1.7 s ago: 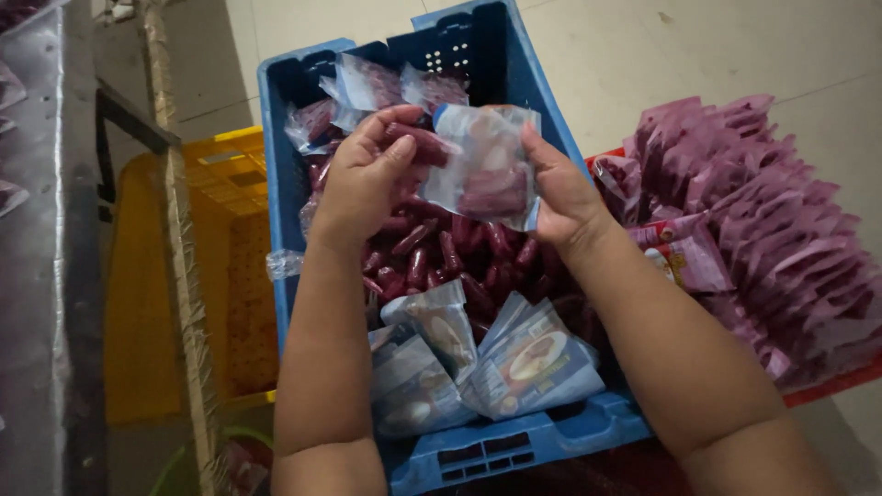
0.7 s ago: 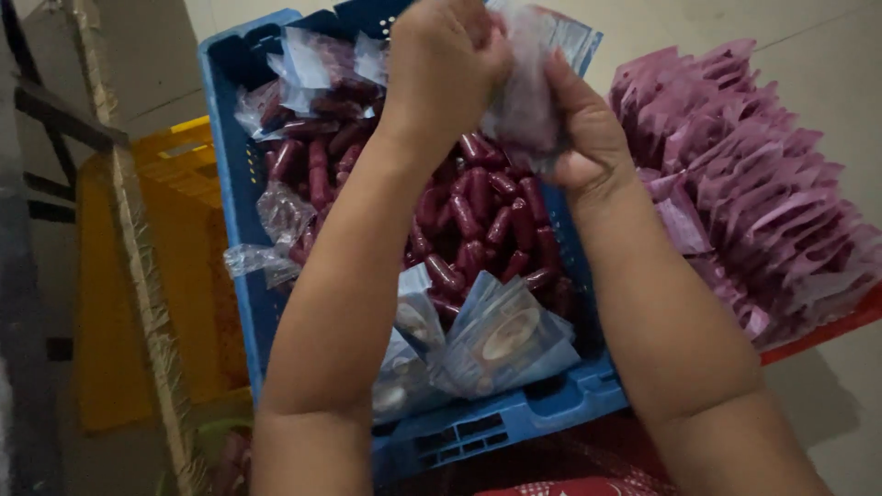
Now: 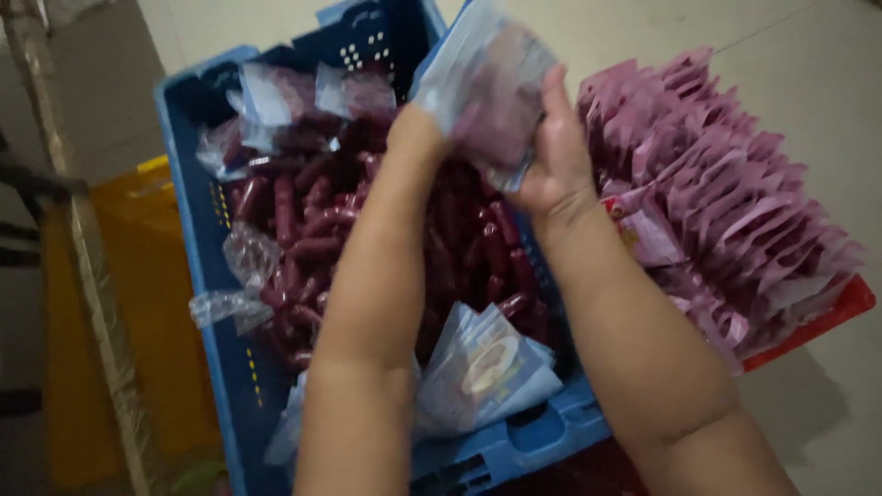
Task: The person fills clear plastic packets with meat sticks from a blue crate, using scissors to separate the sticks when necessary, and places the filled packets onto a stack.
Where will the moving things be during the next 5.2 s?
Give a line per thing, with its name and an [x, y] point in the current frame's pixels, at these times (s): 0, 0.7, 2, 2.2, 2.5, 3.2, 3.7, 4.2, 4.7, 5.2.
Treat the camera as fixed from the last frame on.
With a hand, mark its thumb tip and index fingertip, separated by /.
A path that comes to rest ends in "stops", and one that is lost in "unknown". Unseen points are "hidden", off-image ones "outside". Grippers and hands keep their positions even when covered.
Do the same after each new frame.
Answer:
clear packet of meat sticks: [485, 90] [428, 134] [522, 84] [518, 85] [519, 88] [518, 86] [472, 103] [370, 220] [364, 247] [368, 243]
dark red meat stick: hidden hidden hidden hidden hidden hidden [363, 98] [318, 204] hidden hidden
left hand: [462, 107]/[456, 103] [344, 109]/[324, 89] [448, 152]/[457, 151] [452, 174]/[457, 163] [442, 175]/[453, 167] [437, 129]/[444, 105] [361, 115]/[371, 102] [352, 226]/[322, 204] [362, 246]/[343, 246] [344, 232]/[334, 241]
right hand: [556, 63]/[489, 69] [467, 99]/[419, 101] [623, 52]/[544, 37] [616, 56]/[545, 37] [621, 56]/[548, 34] [621, 56]/[543, 34] [583, 54]/[479, 58] [399, 173]/[359, 176] [369, 206]/[342, 203] [355, 209]/[348, 216]

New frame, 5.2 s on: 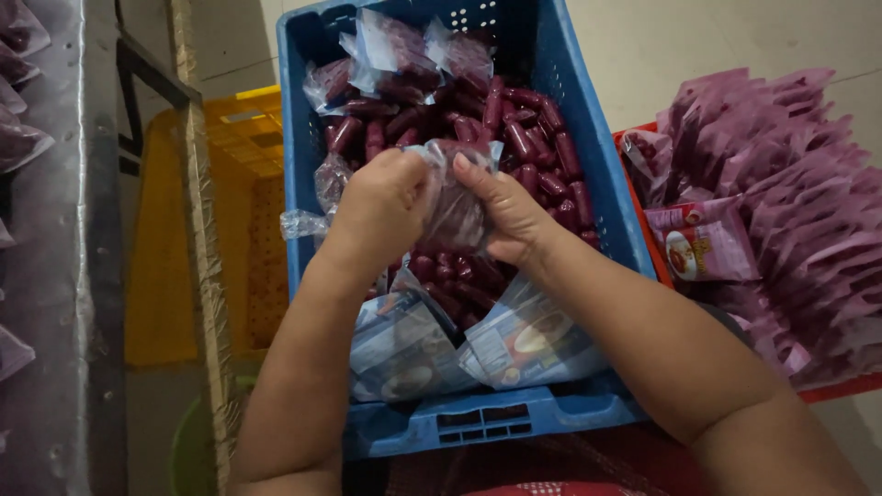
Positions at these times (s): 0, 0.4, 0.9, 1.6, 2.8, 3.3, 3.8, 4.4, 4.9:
clear packet of meat sticks: [452, 197] [445, 199] [438, 194] [518, 112] [477, 150] [487, 143] [426, 104] [447, 61] [475, 65]
left hand: [433, 182]/[422, 187] [422, 181]/[401, 186] [380, 171]/[391, 157] [243, 229]/[276, 204] [434, 76]/[445, 73] [469, 101]/[424, 100] [394, 74]/[392, 74] [428, 43]/[411, 10] [437, 140]/[437, 123]
right hand: [448, 161]/[436, 168] [460, 149]/[427, 165] [450, 169]/[439, 173] [520, 131]/[516, 117] [515, 101]/[475, 109] [534, 98]/[483, 108] [631, 83]/[568, 86] [624, 95]/[588, 93] [556, 92]/[548, 91]

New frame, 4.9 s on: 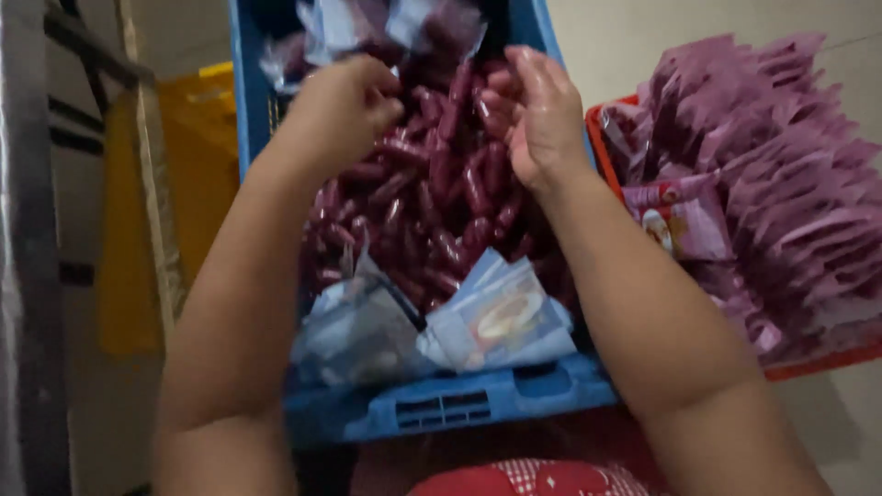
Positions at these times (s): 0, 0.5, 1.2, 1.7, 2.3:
empty blue printed packet: [380, 278] [380, 278] [380, 278] [392, 255] [450, 298]
left hand: [395, 108]/[396, 89] [373, 278]/[377, 260] [299, 278]/[300, 262] [314, 286]/[313, 268] [355, 274]/[345, 259]
right hand: [519, 52]/[512, 51] [449, 130]/[449, 122] [388, 204]/[394, 192] [409, 249]/[400, 232] [439, 259]/[432, 225]

